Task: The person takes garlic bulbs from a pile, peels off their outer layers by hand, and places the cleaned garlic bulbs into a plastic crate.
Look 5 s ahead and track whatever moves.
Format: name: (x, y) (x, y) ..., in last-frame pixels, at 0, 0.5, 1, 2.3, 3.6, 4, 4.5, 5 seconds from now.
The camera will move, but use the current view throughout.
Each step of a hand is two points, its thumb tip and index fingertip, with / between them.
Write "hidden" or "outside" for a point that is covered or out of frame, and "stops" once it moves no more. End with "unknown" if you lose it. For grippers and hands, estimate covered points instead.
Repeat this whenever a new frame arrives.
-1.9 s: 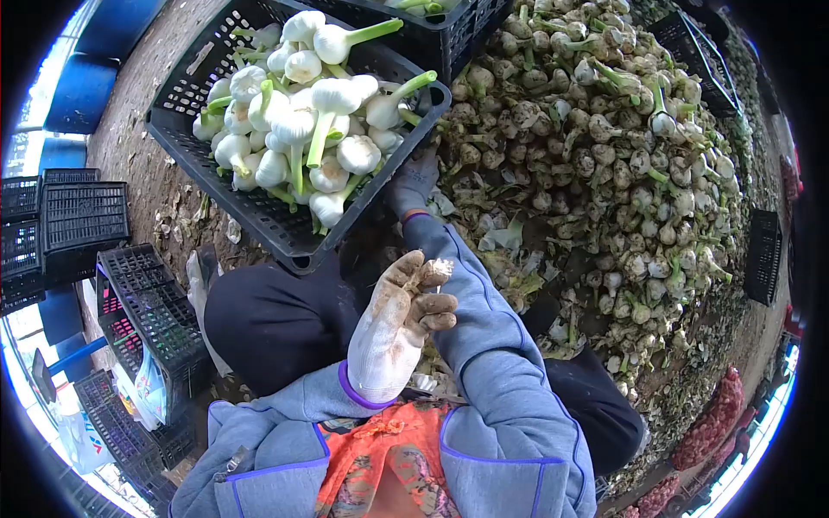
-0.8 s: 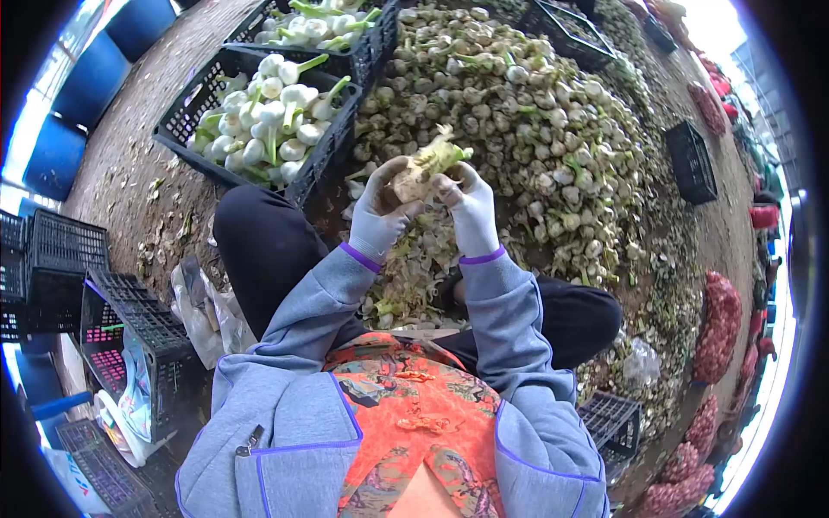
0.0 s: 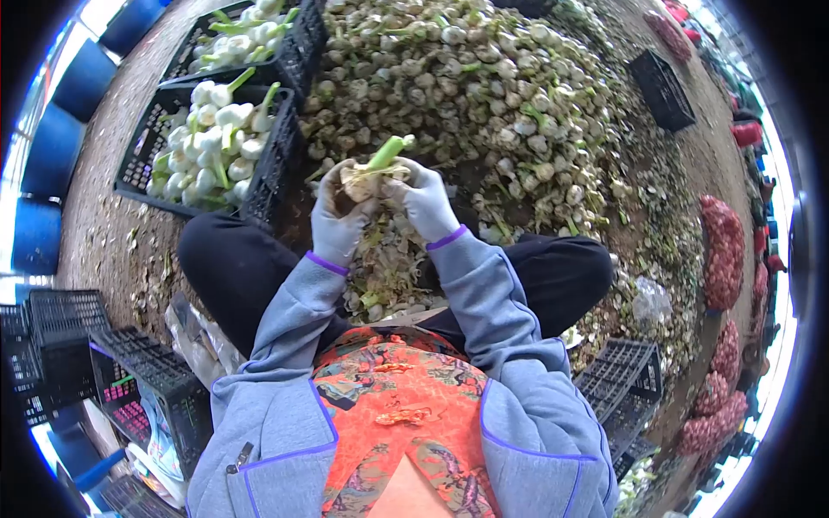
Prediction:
left hand: (377, 199)/(351, 162) (385, 199)/(358, 163) (368, 193)/(350, 162) (385, 204)/(366, 166) (384, 207)/(359, 162) (355, 189)/(354, 167) (367, 193)/(359, 168) (375, 197)/(364, 172)
right hand: (383, 181)/(381, 162) (383, 176)/(379, 163) (400, 185)/(391, 163) (404, 177)/(393, 164) (395, 190)/(398, 184) (413, 173)/(417, 171) (383, 192)/(384, 183) (389, 195)/(392, 190)

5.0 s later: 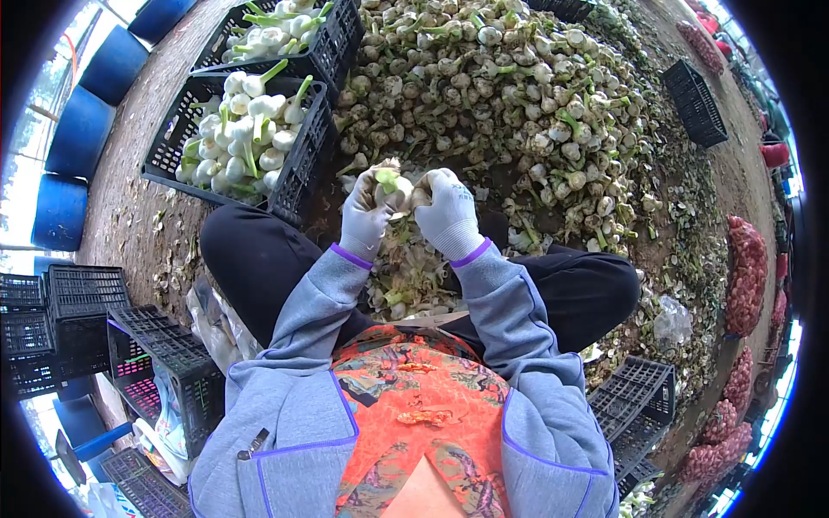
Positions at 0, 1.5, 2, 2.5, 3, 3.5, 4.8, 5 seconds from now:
left hand: (405, 196)/(396, 170) (396, 188)/(388, 168) (399, 191)/(384, 171) (400, 189)/(396, 170) (357, 170)/(375, 155) (400, 191)/(400, 172) (403, 192)/(402, 175) (370, 174)/(388, 162)
right hand: (419, 195)/(424, 190) (425, 191)/(428, 188) (414, 196)/(418, 193) (429, 192)/(434, 183) (428, 196)/(431, 188) (422, 192)/(424, 187) (429, 193)/(432, 190) (436, 191)/(438, 184)

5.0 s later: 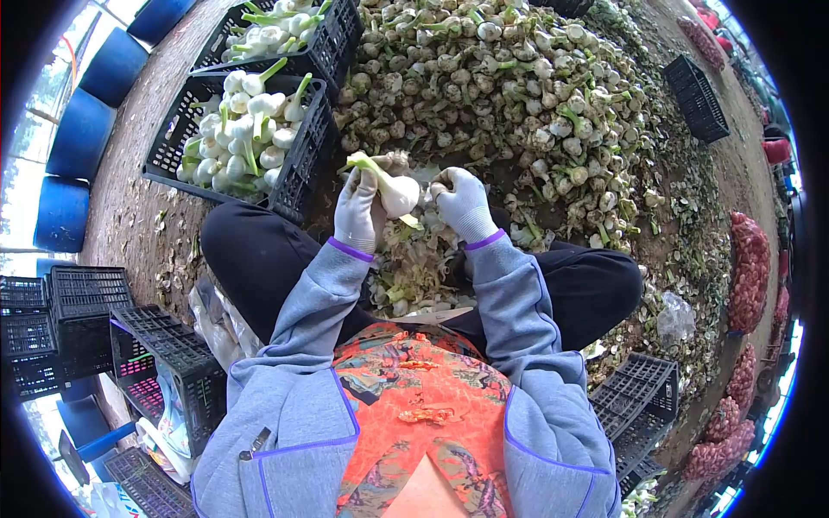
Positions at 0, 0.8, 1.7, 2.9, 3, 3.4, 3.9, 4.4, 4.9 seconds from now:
garlic bulb with green stalk: (395, 192) (399, 197) (388, 190) (388, 182) (388, 185) (391, 187) (344, 178) (369, 188) (381, 192)
left hand: (369, 169)/(388, 158) (401, 186)/(402, 171) (363, 167)/(375, 156) (376, 178)/(381, 157) (390, 185)/(384, 160) (376, 175)/(380, 156) (297, 158)/(320, 139) (345, 170)/(363, 161) (352, 167)/(383, 159)
right hand: (436, 186)/(439, 179) (420, 195)/(422, 188) (431, 177)/(431, 171) (403, 194)/(415, 186) (408, 195)/(416, 191) (415, 187)/(422, 184) (417, 237)/(421, 230) (406, 191)/(403, 173) (395, 212)/(391, 203)

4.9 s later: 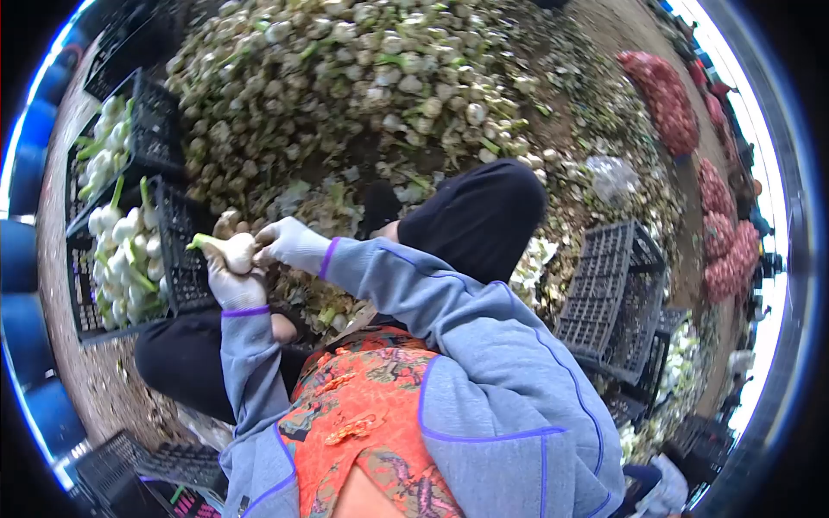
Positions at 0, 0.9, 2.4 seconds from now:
left hand: (200, 247)/(221, 222) (69, 239)/(81, 197) (410, 199)/(420, 184)
right hand: (256, 260)/(251, 254) (526, 115)/(519, 103) (556, 334)/(537, 313)

